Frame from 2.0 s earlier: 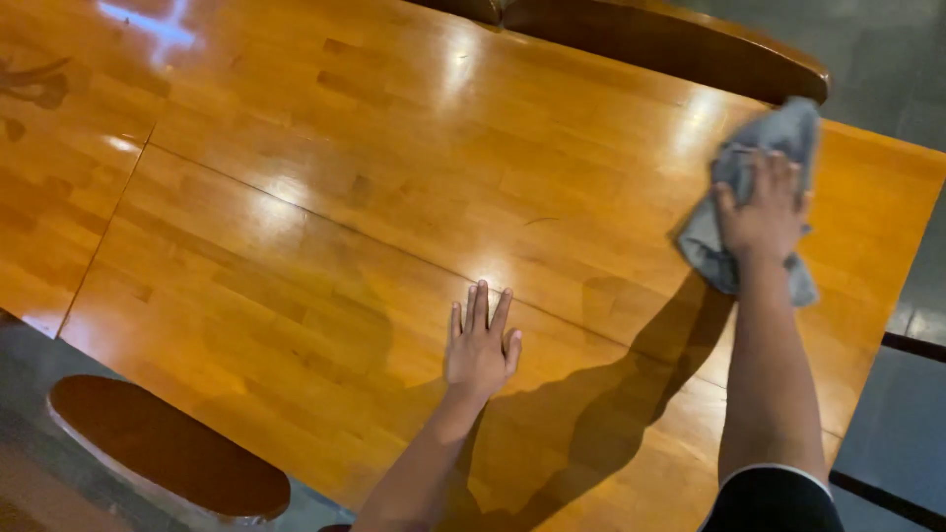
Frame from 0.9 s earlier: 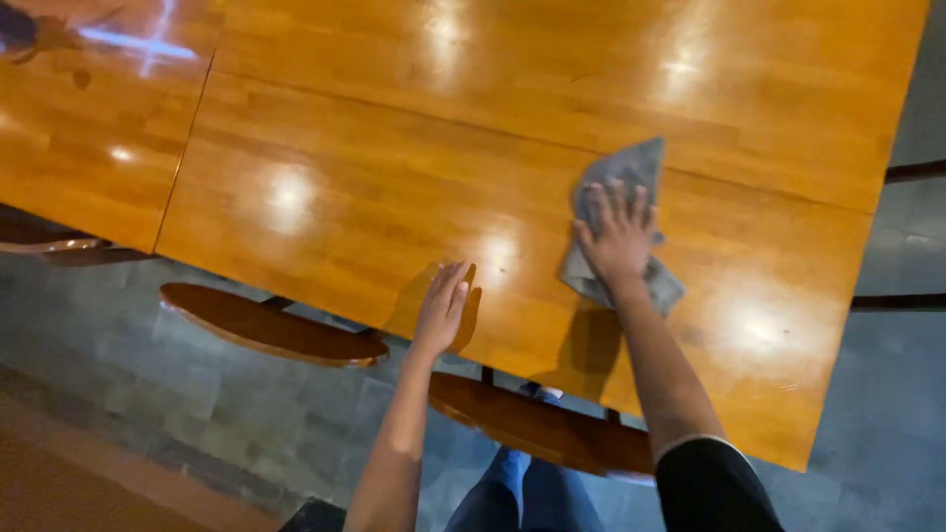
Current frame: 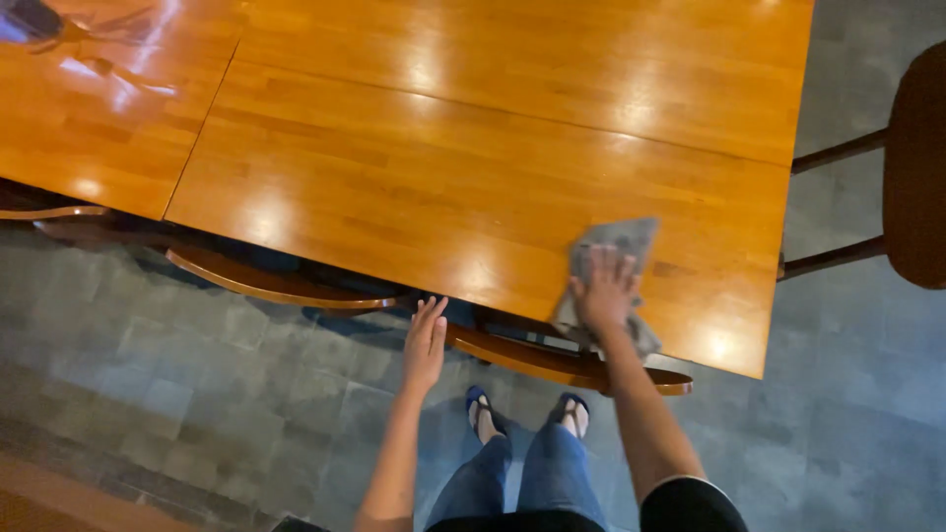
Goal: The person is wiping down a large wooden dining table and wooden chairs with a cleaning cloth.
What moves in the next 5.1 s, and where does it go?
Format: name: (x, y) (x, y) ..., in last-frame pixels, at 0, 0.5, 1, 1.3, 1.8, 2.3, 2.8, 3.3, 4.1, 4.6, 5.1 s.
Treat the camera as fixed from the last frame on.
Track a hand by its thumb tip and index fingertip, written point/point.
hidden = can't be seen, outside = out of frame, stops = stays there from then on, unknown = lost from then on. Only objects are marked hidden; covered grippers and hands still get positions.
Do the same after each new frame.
gray cleaning cloth: (608, 285) (653, 276) (697, 225) (742, 165) (769, 55) (670, 118) (700, 41) (618, 215) (663, 73) (661, 22) (760, 102)
wooden chair with oval backrest: (909, 185) (909, 185) (909, 185) (909, 185) (909, 185) (909, 185) (909, 185) (909, 185) (909, 185) outside outside
left hand: (442, 318)/(445, 299) (495, 306)/(494, 289) (667, 211)/(654, 190) (670, 172)/(650, 153) (666, 145)/(626, 137) (634, 152)/(600, 140) (620, 153)/(589, 143) (653, 266)/(620, 259) (619, 302)/(587, 294) (721, 241)/(696, 267) (733, 268)/(715, 289)
right hand: (576, 281)/(601, 248) (621, 288)/(636, 252) (657, 232)/(689, 187) (698, 163)/(738, 116) (728, 55)/(770, 9) (657, 142)/(634, 112) (677, 54)/(667, 14) (609, 242)/(577, 220) (658, 93)/(635, 66) (672, 41)/(647, 22) (743, 118)/(746, 122)

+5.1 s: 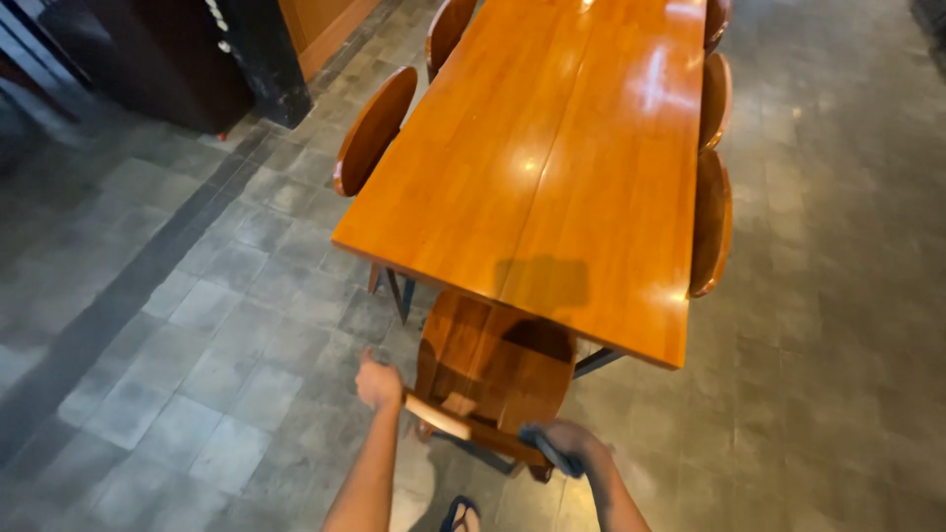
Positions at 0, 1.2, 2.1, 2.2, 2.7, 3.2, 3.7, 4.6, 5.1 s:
gray cleaning cloth: (550, 448) (417, 435) (491, 484) (521, 485) (417, 304) (470, 231) (491, 331) (518, 305) (459, 327)
wooden chair with oval backrest: (492, 381) (488, 388) (454, 394) (448, 384) (417, 316) (416, 282) (429, 280) (451, 307) (456, 308)
left hand: (382, 362)/(367, 345) (364, 406)/(369, 398) (326, 427)/(329, 417) (320, 429)/(322, 420) (315, 420)/(310, 413) (326, 404)/(319, 397) (326, 399)/(319, 394) (321, 430)/(317, 426) (330, 430)/(326, 424)
right hand: (531, 420)/(533, 439) (415, 433)/(410, 421) (474, 488)/(468, 478) (509, 482)/(501, 474) (405, 333)/(382, 315) (452, 264)/(439, 237) (494, 350)/(468, 348) (536, 322)/(513, 318) (456, 350)/(431, 349)

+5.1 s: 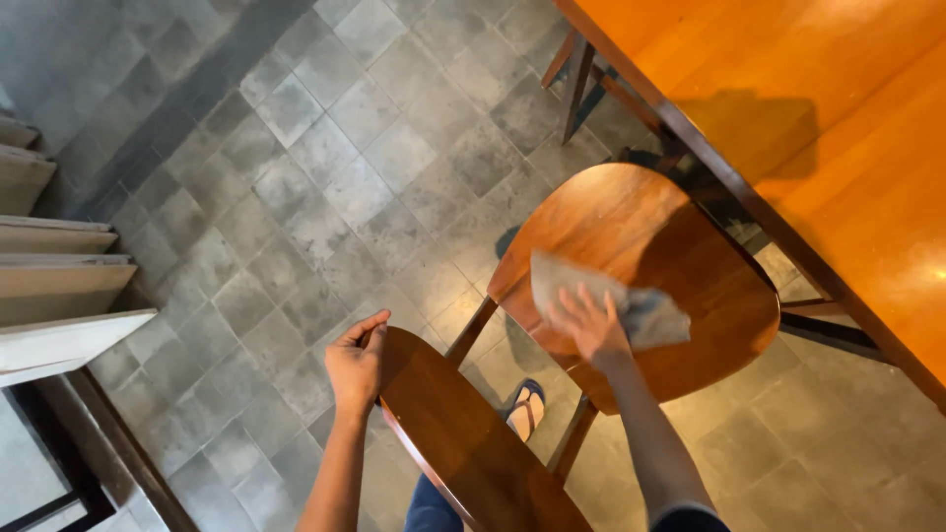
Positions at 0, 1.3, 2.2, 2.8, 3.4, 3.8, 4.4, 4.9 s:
gray cleaning cloth: (606, 306) (937, 311) (877, 139) outside outside (845, 81) outside outside
wooden chair with oval backrest: (591, 332) (732, 431) (725, 268) hidden hidden hidden hidden hidden
wooden chair with oval backrest: (606, 81) (606, 81) (606, 81) outside outside outside outside outside
left hand: (380, 324)/(383, 314) (642, 332)/(651, 323) (660, 170)/(646, 164) outside outside outside outside outside
right hand: (582, 324)/(556, 302) (867, 303)/(876, 278) (837, 126)/(839, 94) outside outside (782, 63)/(852, 61) outside outside

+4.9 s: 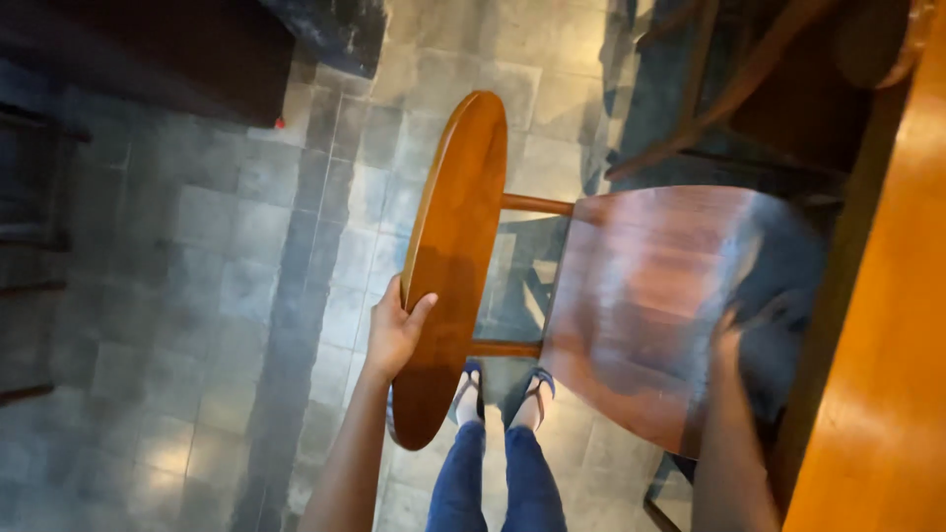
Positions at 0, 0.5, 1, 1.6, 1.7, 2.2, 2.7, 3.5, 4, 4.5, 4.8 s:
gray cleaning cloth: (769, 303) (634, 275) (664, 177) (744, 352) (689, 348) (536, 170) (483, 391) (498, 401) (612, 429) (621, 258) (628, 209)
wooden chair with oval backrest: (599, 296) (584, 244) (584, 236) (590, 244) (593, 248) (583, 274) (550, 283) (520, 327) (497, 337) (494, 327) (494, 327)
left hand: (436, 291)/(422, 272) (429, 261)/(410, 246) (430, 251)/(414, 234) (432, 262)/(422, 246) (431, 263)/(423, 248) (426, 269)/(434, 252) (451, 291)/(461, 270) (492, 351)/(472, 322) (502, 383)/(478, 349) (462, 261)/(447, 232) (482, 119)/(466, 94)
right hand: (737, 271)/(746, 272) (616, 290)/(629, 262) (611, 178)/(628, 139) (711, 321)/(750, 323) (644, 326)/(662, 318) (533, 205)/(537, 199) (478, 399)/(496, 367) (514, 344)/(511, 343) (583, 404)/(597, 392) (579, 233)/(606, 208) (596, 177)/(634, 152)

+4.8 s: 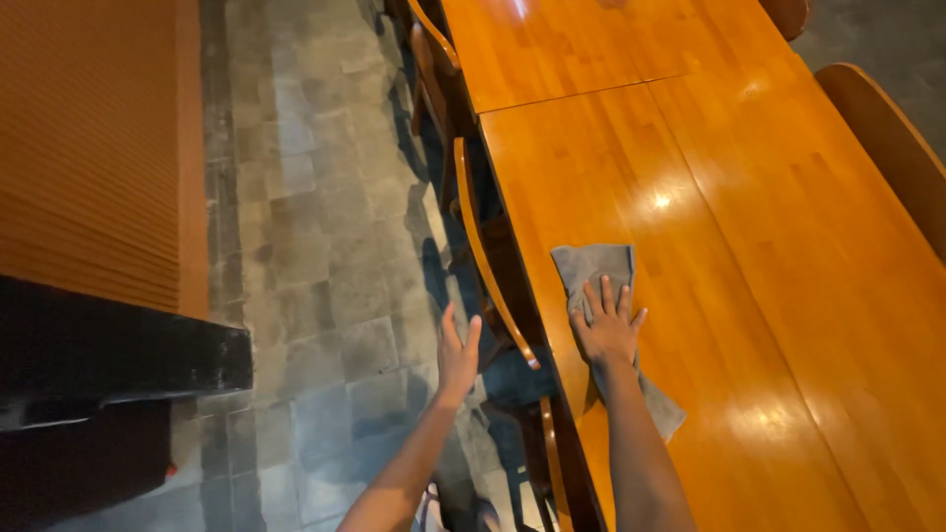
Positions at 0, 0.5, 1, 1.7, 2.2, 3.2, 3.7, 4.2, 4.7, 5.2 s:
gray cleaning cloth: (609, 325) (585, 297) (596, 285) (453, 346) (456, 238) (519, 278) (426, 268) (519, 309) (427, 259) (436, 322)
wooden chair with oval backrest: (494, 259) (459, 278) (433, 293) (386, 267) (364, 244) (367, 259) (367, 253) (352, 256) (354, 239) (345, 245)
left hand: (477, 320)/(452, 303) (461, 277)/(431, 255) (399, 307)/(367, 290) (296, 318)/(275, 305) (271, 307)/(246, 301) (260, 314)/(236, 300) (258, 309)/(234, 294) (255, 311)/(236, 299) (252, 296)/(241, 288) (259, 301)/(249, 293)
right hand: (573, 313)/(588, 283) (567, 297)/(585, 269) (572, 288)/(592, 262) (454, 327)/(446, 309) (447, 252)/(464, 219) (500, 257)/(524, 275) (420, 277)/(412, 245) (532, 278)/(554, 287) (417, 258)/(422, 220) (455, 328)/(452, 298)

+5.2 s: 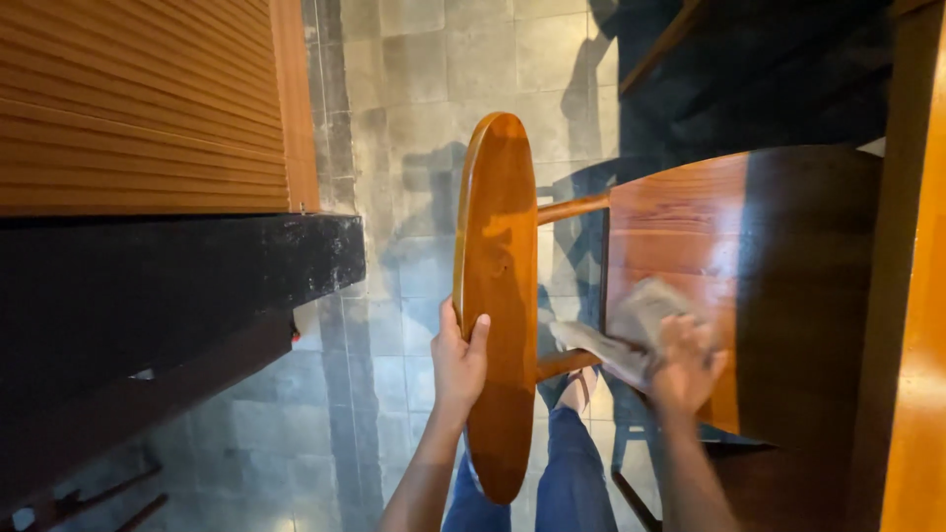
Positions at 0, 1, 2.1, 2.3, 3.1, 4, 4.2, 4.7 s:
gray cleaning cloth: (636, 332) (568, 135) (526, 340) (518, 319) (532, 157) (616, 331) (717, 376) outside
wooden chair with oval backrest: (636, 296) (625, 299) (625, 281) (620, 267) (638, 271) (670, 301) (682, 385) (750, 499)
left hand: (483, 317)/(465, 294) (454, 315)/(490, 263) (446, 279)/(483, 241) (441, 281)/(478, 236) (488, 275)/(461, 236) (515, 319)/(487, 280) (547, 381)/(535, 361) (748, 489)/(719, 452)
right hand: (660, 352)/(671, 316) (540, 191)/(554, 162) (492, 363)/(511, 326) (495, 338)/(509, 309) (514, 193)/(523, 166) (642, 344)/(635, 329) (766, 398)/(749, 384) outside

